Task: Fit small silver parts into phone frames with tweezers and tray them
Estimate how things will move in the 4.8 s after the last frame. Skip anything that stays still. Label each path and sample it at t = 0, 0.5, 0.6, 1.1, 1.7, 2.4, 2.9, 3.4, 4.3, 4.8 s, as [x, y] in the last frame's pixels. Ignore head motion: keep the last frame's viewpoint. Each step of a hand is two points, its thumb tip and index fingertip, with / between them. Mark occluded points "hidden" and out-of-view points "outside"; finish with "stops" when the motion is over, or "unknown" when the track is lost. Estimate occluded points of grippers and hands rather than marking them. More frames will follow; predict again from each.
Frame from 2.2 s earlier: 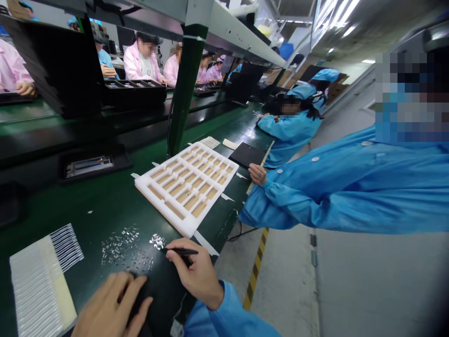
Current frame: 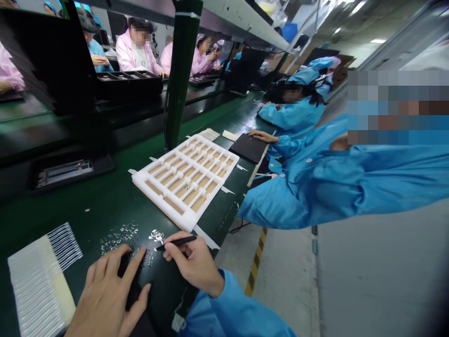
black tweezers: [177, 242] [170, 237] [175, 243] [176, 248] [165, 235] [174, 242] [176, 249] [177, 247] [179, 238] [178, 241]
right hand: [162, 244]/[162, 245] [155, 239]/[158, 243] [160, 243]/[160, 245] [164, 248]/[161, 250] [149, 236]/[153, 240] [164, 243]/[159, 241] [166, 250]/[161, 249] [165, 247]/[162, 247] [165, 236]/[164, 238] [166, 242]/[162, 241]

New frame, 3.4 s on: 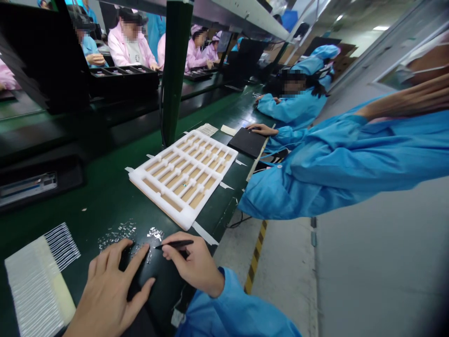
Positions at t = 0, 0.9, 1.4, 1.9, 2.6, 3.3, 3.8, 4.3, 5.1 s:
black tweezers: [175, 244] [177, 236] [175, 239] [172, 236] [182, 239] [182, 239] [180, 239] stops
right hand: [162, 245]/[159, 245] [162, 234]/[162, 236] [163, 240]/[160, 239] [156, 238]/[158, 239] [171, 238]/[167, 236] [172, 237]/[167, 238] [170, 239]/[165, 237] [168, 241]/[162, 240] [166, 239]/[162, 238]

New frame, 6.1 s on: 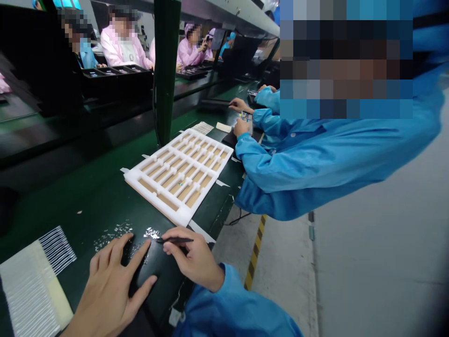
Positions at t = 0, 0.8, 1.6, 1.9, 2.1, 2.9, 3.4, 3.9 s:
black tweezers: [175, 241] [162, 233] [163, 236] [156, 237] [156, 237] [152, 239] [154, 236] [151, 239]
left hand: [147, 270]/[149, 242] [147, 272]/[136, 237] [147, 272]/[136, 237] [145, 269]/[131, 235] stops
right hand: [166, 243]/[160, 240] [148, 235]/[148, 237] [152, 238]/[148, 238] [146, 239]/[142, 239] [144, 239]/[141, 238] [141, 243]/[136, 241] [144, 239]/[139, 237] [140, 242]/[136, 239]

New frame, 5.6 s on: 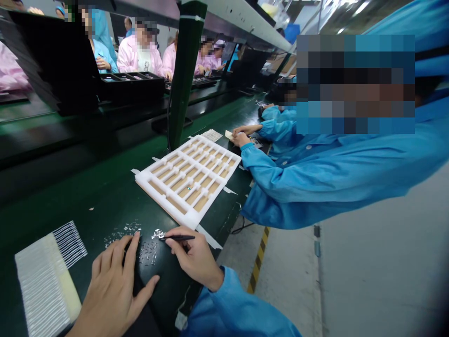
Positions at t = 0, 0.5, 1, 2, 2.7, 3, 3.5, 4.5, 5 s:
black tweezers: [177, 238] [176, 239] [176, 237] [172, 233] [173, 233] [171, 234] [168, 231] [164, 231] [162, 230]
right hand: [167, 239]/[163, 237] [166, 240]/[161, 239] [166, 237]/[162, 237] [161, 236]/[157, 234] [161, 235]/[157, 234] [161, 236]/[157, 235] [158, 232]/[154, 233] [152, 234]/[150, 233] [151, 231]/[150, 235]

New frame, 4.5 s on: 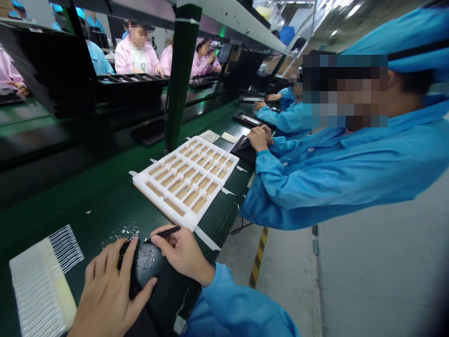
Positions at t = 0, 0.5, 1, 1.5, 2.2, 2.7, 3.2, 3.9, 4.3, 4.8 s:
black tweezers: [163, 234] [161, 232] [163, 234] [163, 234] [155, 236] [186, 239] [183, 242] [173, 233] [178, 241] [175, 240]
left hand: [147, 272]/[138, 240] [144, 270]/[140, 242] [146, 270]/[140, 240] [145, 271]/[134, 241] [139, 276]/[135, 249] [141, 275]/[136, 248] [140, 276]/[135, 247] [151, 272]/[152, 244] [149, 271]/[148, 241] [149, 271]/[147, 241]
right hand: [150, 237]/[148, 236] [150, 234]/[148, 238] [151, 236]/[149, 235] [152, 237]/[148, 236] [146, 238]/[142, 243] [175, 239]/[170, 239] [175, 243]/[170, 241] [164, 234]/[161, 240] [167, 240]/[163, 243] [165, 240]/[160, 239]

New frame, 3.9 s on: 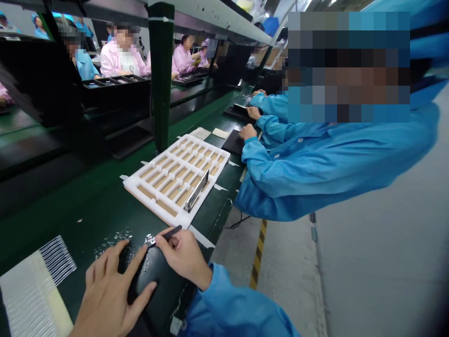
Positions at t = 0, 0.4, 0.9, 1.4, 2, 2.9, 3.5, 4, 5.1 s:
black tweezers: [166, 235] [171, 243] [168, 242] [169, 262] [167, 267] [172, 256] [172, 258] [172, 273] [144, 312]
phone frame with yellow tab: [197, 191] [197, 191] [197, 191] [197, 191] [197, 191] [204, 189] [183, 194] outside outside
left hand: [146, 276]/[146, 248] [144, 275]/[141, 245] [144, 275]/[141, 245] [147, 279]/[140, 247] [147, 282]/[139, 250] [200, 200]/[194, 185] [171, 196]/[176, 185] outside/[122, 332] outside/[127, 326]
right hand: [157, 236]/[154, 243] [159, 243]/[156, 246] [157, 243]/[153, 242] [157, 264]/[155, 267] [155, 269]/[151, 269] [154, 266]/[152, 262] [158, 267]/[153, 265] [151, 285]/[150, 284] [125, 326]/[123, 330]

